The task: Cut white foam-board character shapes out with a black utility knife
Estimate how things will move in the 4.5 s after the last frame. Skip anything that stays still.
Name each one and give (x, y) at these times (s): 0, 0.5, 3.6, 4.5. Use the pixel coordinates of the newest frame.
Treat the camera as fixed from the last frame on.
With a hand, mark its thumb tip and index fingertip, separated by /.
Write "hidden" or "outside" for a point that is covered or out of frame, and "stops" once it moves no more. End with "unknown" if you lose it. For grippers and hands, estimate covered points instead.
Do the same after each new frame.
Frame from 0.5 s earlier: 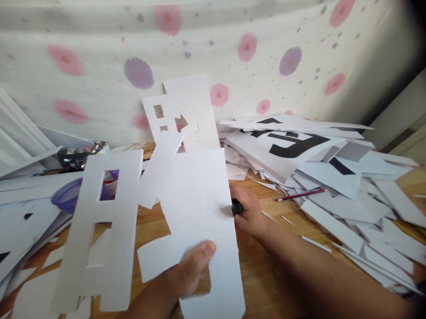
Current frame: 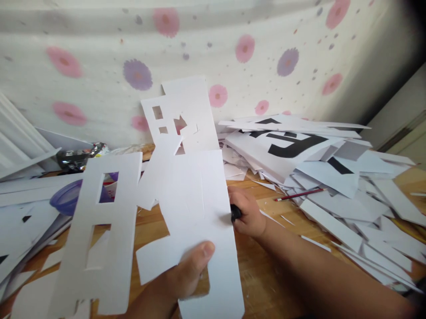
white foam-board character cutout: (179, 200) (178, 201) (199, 187) (182, 173)
black utility knife: (236, 213) (235, 209) (257, 175) (235, 201)
right hand: (227, 211)/(230, 212) (228, 210)/(229, 211) (243, 170)/(246, 172) (219, 190)/(221, 195)

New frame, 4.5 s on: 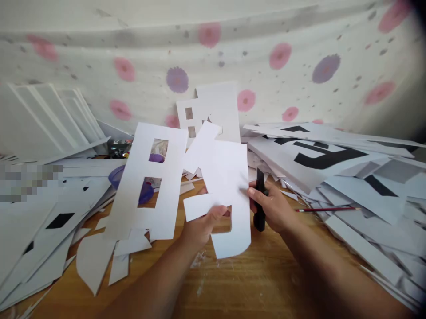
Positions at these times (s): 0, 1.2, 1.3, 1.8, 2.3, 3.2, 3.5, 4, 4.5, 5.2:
white foam-board character cutout: (213, 168) (223, 160) (223, 161) (225, 165) (224, 166) (222, 167) (221, 168) (222, 167) (224, 164) (226, 162)
black utility knife: (260, 200) (267, 191) (266, 190) (263, 192) (261, 193) (260, 193) (259, 193) (261, 192) (264, 190) (266, 189)
left hand: (227, 202)/(226, 194) (224, 201)/(223, 208) (225, 202)/(224, 206) (227, 202)/(225, 200) (227, 202)/(225, 202) (227, 203)/(224, 202) (231, 206)/(227, 199) (227, 204)/(228, 213) (223, 201)/(229, 209) (225, 201)/(229, 207)
right hand: (245, 188)/(245, 194) (248, 189)/(245, 185) (248, 188)/(245, 185) (245, 190)/(241, 189) (244, 191)/(242, 189) (243, 192)/(240, 190) (243, 192)/(241, 191) (244, 191)/(240, 194) (246, 190)/(243, 188) (249, 187)/(246, 187)

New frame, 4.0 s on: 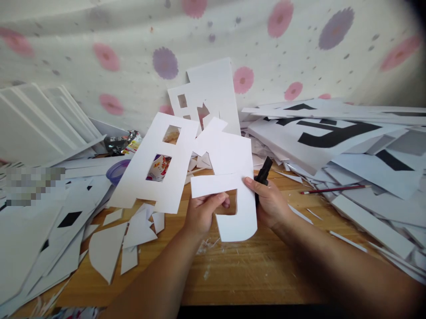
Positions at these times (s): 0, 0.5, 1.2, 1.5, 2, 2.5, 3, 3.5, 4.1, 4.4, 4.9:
white foam-board character cutout: (218, 155) (220, 151) (223, 149) (217, 153) (214, 157) (212, 159) (216, 155) (221, 147) (229, 144) stops
black utility knife: (261, 178) (264, 176) (266, 174) (263, 175) (260, 178) (258, 179) (263, 175) (269, 170) stops
left hand: (226, 193)/(227, 201) (221, 190)/(229, 198) (224, 190)/(229, 195) (242, 204)/(238, 209) (229, 192)/(230, 193) (235, 195)/(233, 183) (239, 201)/(234, 214) (234, 202)/(236, 208) (231, 198)/(227, 200) (229, 194)/(224, 197) (227, 189)/(228, 187)
right hand: (243, 178)/(240, 181) (245, 177)/(242, 176) (248, 174)/(246, 174) (245, 178)/(244, 176) (242, 181)/(238, 179) (241, 182)/(237, 178) (245, 178)/(243, 177) (250, 174)/(248, 174) (253, 168)/(254, 167) stops

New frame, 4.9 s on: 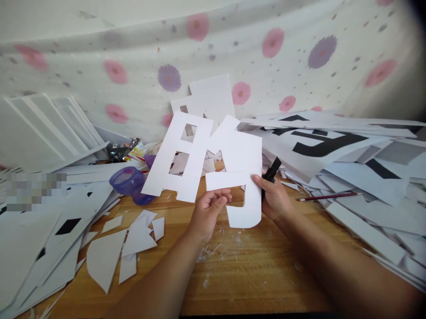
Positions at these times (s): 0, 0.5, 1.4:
white foam-board character cutout: (229, 152) (220, 159) (221, 159)
black utility knife: (270, 176) (263, 182) (262, 182)
right hand: (251, 176)/(251, 173) (245, 183)/(245, 180) (244, 183)/(242, 179)

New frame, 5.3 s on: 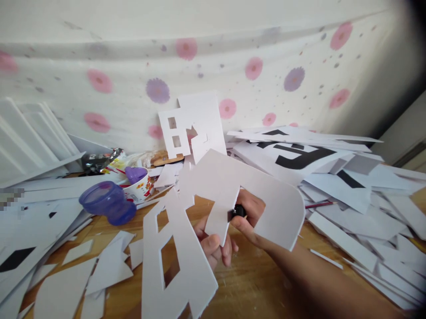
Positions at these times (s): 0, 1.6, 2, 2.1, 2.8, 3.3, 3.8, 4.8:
white foam-board character cutout: hidden (184, 174) (196, 181) (200, 184) (211, 174) hidden hidden (202, 170)
black utility knife: (238, 212) hidden (253, 188) (251, 194) (255, 196) hidden hidden (247, 203)
long white foam-board offcut strip: hidden hidden (236, 237) (236, 237) (236, 237) (240, 243) (219, 219) (178, 209)
right hand: (234, 219)/(223, 211) (236, 201)/(238, 200) (242, 185)/(238, 195) (238, 194)/(234, 194) (241, 187)/(242, 187) unknown

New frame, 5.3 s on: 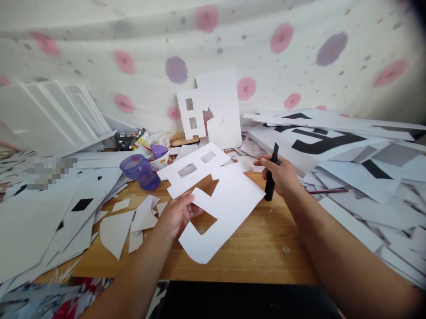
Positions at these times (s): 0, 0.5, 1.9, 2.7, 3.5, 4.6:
white foam-board character cutout: (223, 186) (230, 172) (227, 169) (226, 168) (224, 171) (237, 210)
black utility knife: (272, 173) (276, 168) (263, 180) (266, 171) (275, 172) (277, 169)
left hand: (196, 195)/(196, 194) (200, 173)/(202, 174) (202, 182)/(202, 184) (209, 181)/(206, 177) (200, 182)/(200, 179) (222, 277)/(226, 247)
right hand: (260, 159)/(260, 160) (258, 161)/(264, 164) (251, 167)/(255, 168) (252, 169)/(255, 169) (263, 157)/(264, 163) (262, 163)/(265, 161)

